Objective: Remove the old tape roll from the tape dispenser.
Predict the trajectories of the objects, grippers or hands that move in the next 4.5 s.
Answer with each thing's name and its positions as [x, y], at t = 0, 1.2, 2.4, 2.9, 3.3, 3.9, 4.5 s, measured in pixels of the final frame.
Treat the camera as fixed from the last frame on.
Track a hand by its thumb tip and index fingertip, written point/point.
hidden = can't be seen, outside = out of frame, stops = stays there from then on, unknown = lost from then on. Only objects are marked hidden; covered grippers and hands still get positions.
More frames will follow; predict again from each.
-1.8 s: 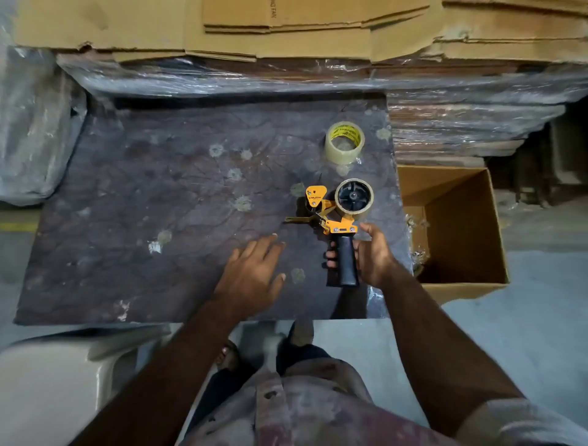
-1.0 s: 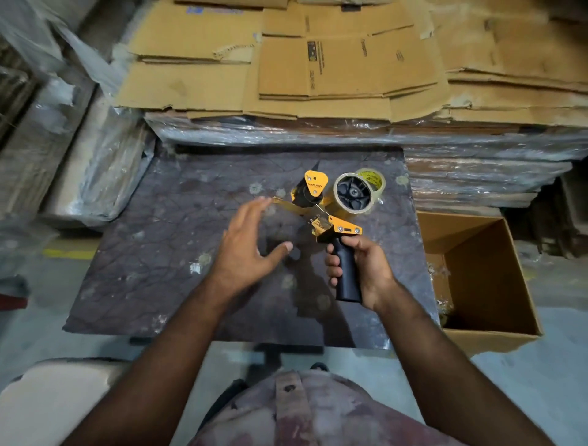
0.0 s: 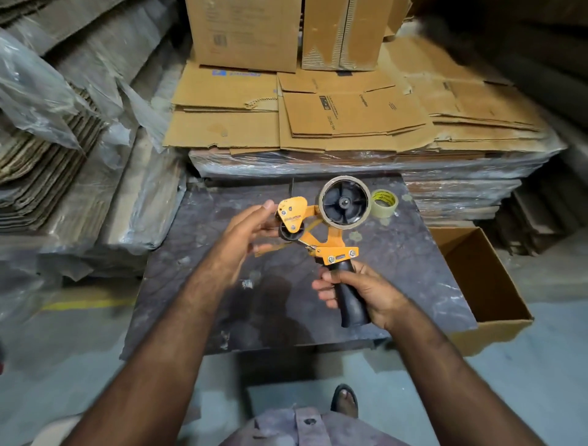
orange tape dispenser with black handle: [333, 248] [329, 257] [324, 269] [325, 268] [324, 257] [318, 262] [335, 274]
brown tape roll: [345, 202] [341, 209] [335, 226] [341, 231] [344, 216] [333, 208] [346, 242]
left hand: [272, 204]/[282, 211] [316, 228]/[295, 175] [270, 246]/[262, 232] [297, 270]/[298, 253] [302, 271]/[286, 280] [348, 228]/[312, 180] [331, 242]/[329, 212]
right hand: [321, 279]/[321, 275] [320, 278]/[325, 283] [316, 296]/[326, 303] [316, 291]/[324, 298] [313, 278]/[318, 286] [306, 281]/[308, 287] [328, 294]/[332, 300]

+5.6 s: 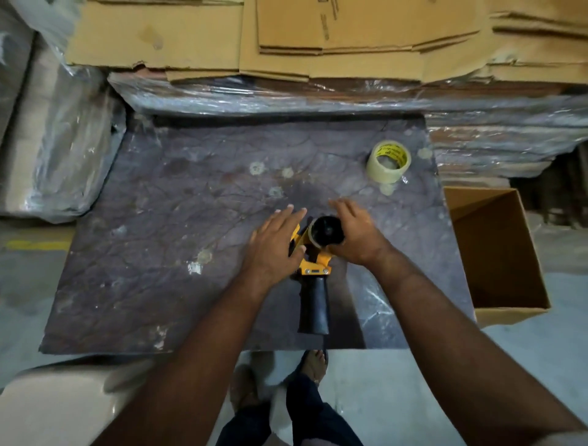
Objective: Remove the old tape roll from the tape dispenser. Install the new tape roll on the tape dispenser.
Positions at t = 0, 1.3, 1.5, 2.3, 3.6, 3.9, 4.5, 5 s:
brown tape roll: [325, 233] [332, 234] [330, 235] [330, 229] [346, 150] [332, 149] stops
clear tape roll with yellow core: [388, 162] [388, 162] [388, 162] [388, 162] [388, 162] [388, 162] [391, 155] [335, 182]
left hand: [303, 246]/[302, 208] [321, 231]/[318, 227] [325, 229]/[314, 228] [318, 218]/[312, 213] [302, 132]/[306, 153] [304, 178]/[306, 170] [349, 176]/[343, 161] [336, 204]/[320, 158]
right hand: [326, 250]/[332, 204] [343, 239]/[346, 241] [338, 239]/[343, 244] [342, 233]/[345, 237] [329, 170]/[365, 129] [324, 165]/[349, 127] [376, 177]/[387, 147] [347, 198]/[338, 183]

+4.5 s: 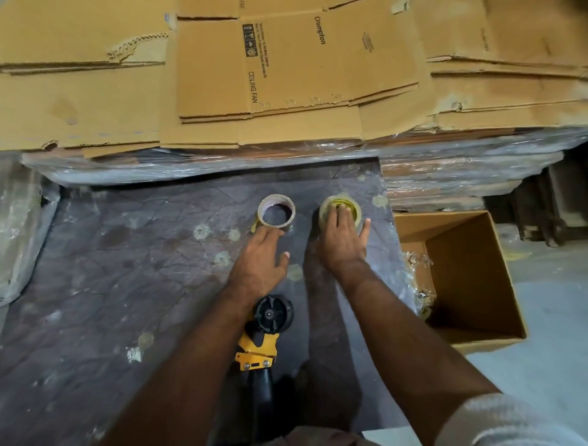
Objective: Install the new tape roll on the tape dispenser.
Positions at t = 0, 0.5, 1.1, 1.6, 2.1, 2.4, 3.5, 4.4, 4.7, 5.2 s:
clear tape roll with yellow core: [340, 213] [270, 263] [169, 333] [181, 355] [210, 334] [236, 334] [265, 323] [275, 324] stops
left hand: [286, 254]/[282, 234] [267, 297]/[251, 240] [149, 330]/[167, 326] [148, 367]/[159, 334] [169, 319]/[168, 316] [189, 331]/[193, 313] [257, 348]/[248, 296] [265, 342]/[260, 292] [266, 339]/[263, 289] [252, 350]/[253, 307]
right hand: [325, 240]/[334, 206] [283, 283]/[276, 260] [221, 330]/[214, 311] [177, 363]/[203, 338] [204, 344]/[230, 321] [223, 325]/[271, 324] [275, 350]/[281, 286] [286, 349]/[287, 290] [285, 347]/[290, 289] [276, 347]/[291, 298]

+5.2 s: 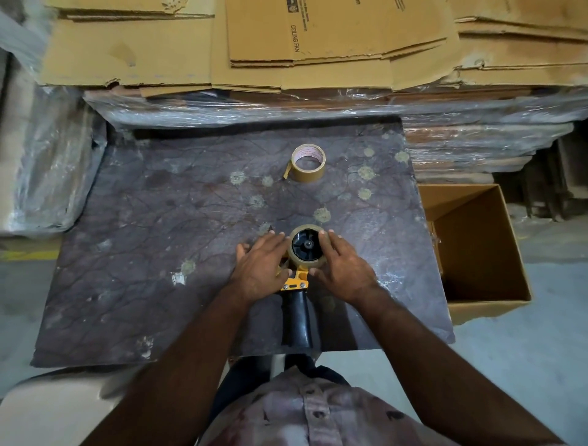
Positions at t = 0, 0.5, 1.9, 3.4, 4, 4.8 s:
orange tape dispenser with black handle: [295, 280] [295, 280] [286, 265] [354, 271] [380, 288] [355, 328]
clear tape roll with yellow core: [308, 246] [307, 248] [307, 226] [377, 242] [407, 259] [364, 286]
left hand: [290, 269]/[290, 235] [274, 264]/[277, 233] [274, 248]/[275, 231] [287, 276]/[278, 284] [268, 289]/[261, 293] [277, 263]/[260, 257]
right hand: [311, 267]/[323, 229] [315, 256]/[326, 247] [274, 284]/[271, 295] [344, 300]/[345, 313] [362, 317]/[371, 332] [351, 363]/[367, 372]

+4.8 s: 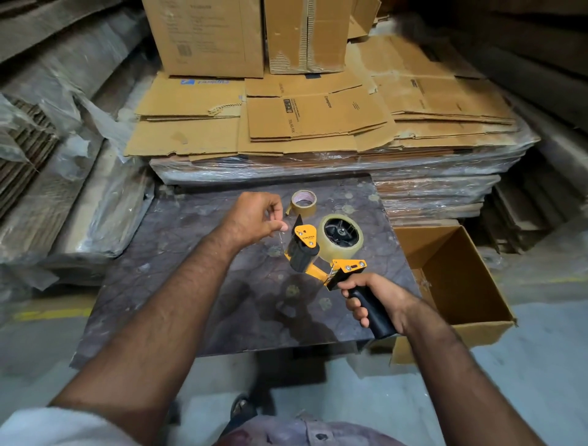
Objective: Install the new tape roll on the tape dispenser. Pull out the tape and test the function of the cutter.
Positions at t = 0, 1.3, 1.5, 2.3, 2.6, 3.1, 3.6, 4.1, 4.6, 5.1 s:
orange tape dispenser with black handle: [338, 267] [339, 253] [339, 253] [339, 264] [346, 266] [319, 279] [328, 272] [332, 276] [357, 303] [395, 343]
clear tape roll with yellow core: [340, 235] [345, 228] [345, 228] [344, 223] [317, 246] [283, 288] [290, 275] [347, 239] [379, 262] [406, 318]
left hand: [286, 230]/[277, 222] [321, 266]/[301, 217] [316, 258]/[299, 220] [267, 226]/[274, 235] [276, 236]/[286, 253] [301, 262]/[294, 269] [277, 238]/[291, 262] [286, 256]/[285, 293] [314, 286]/[316, 281] [370, 274]/[366, 269]
right hand: [338, 290]/[349, 295] [333, 275]/[343, 281] [332, 275]/[343, 281] [348, 276]/[340, 294] [346, 288]/[356, 285] [345, 297]/[348, 287] [338, 301]/[349, 289] [332, 303]/[324, 307] [352, 330]/[348, 334] [387, 352]/[403, 377]

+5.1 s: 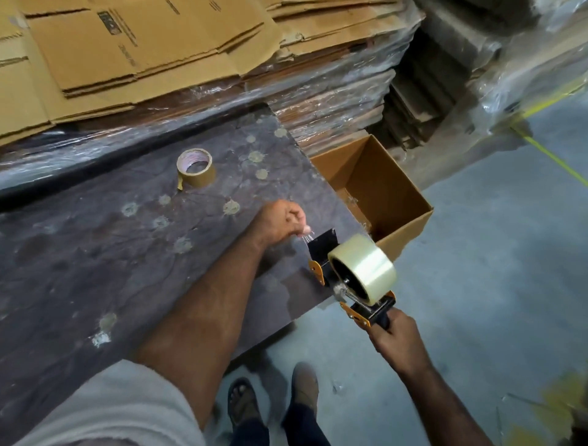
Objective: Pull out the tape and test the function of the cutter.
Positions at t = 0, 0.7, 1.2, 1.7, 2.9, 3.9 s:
orange tape dispenser with black handle: [358, 302] [360, 289] [379, 320] [378, 328] [329, 234] [280, 185]
clear tape roll with yellow core: [361, 269] [347, 264] [367, 294] [382, 298] [312, 196] [251, 184]
left hand: [307, 233]/[302, 229] [304, 217]/[301, 219] [331, 253]/[320, 240] [342, 274]/[322, 238] [247, 272]/[246, 269] [228, 277]/[234, 270]
right hand: [353, 315]/[377, 334] [361, 301]/[376, 314] [379, 334]/[394, 351] [376, 346]/[379, 351] [332, 254]/[335, 269] [283, 213]/[297, 206]

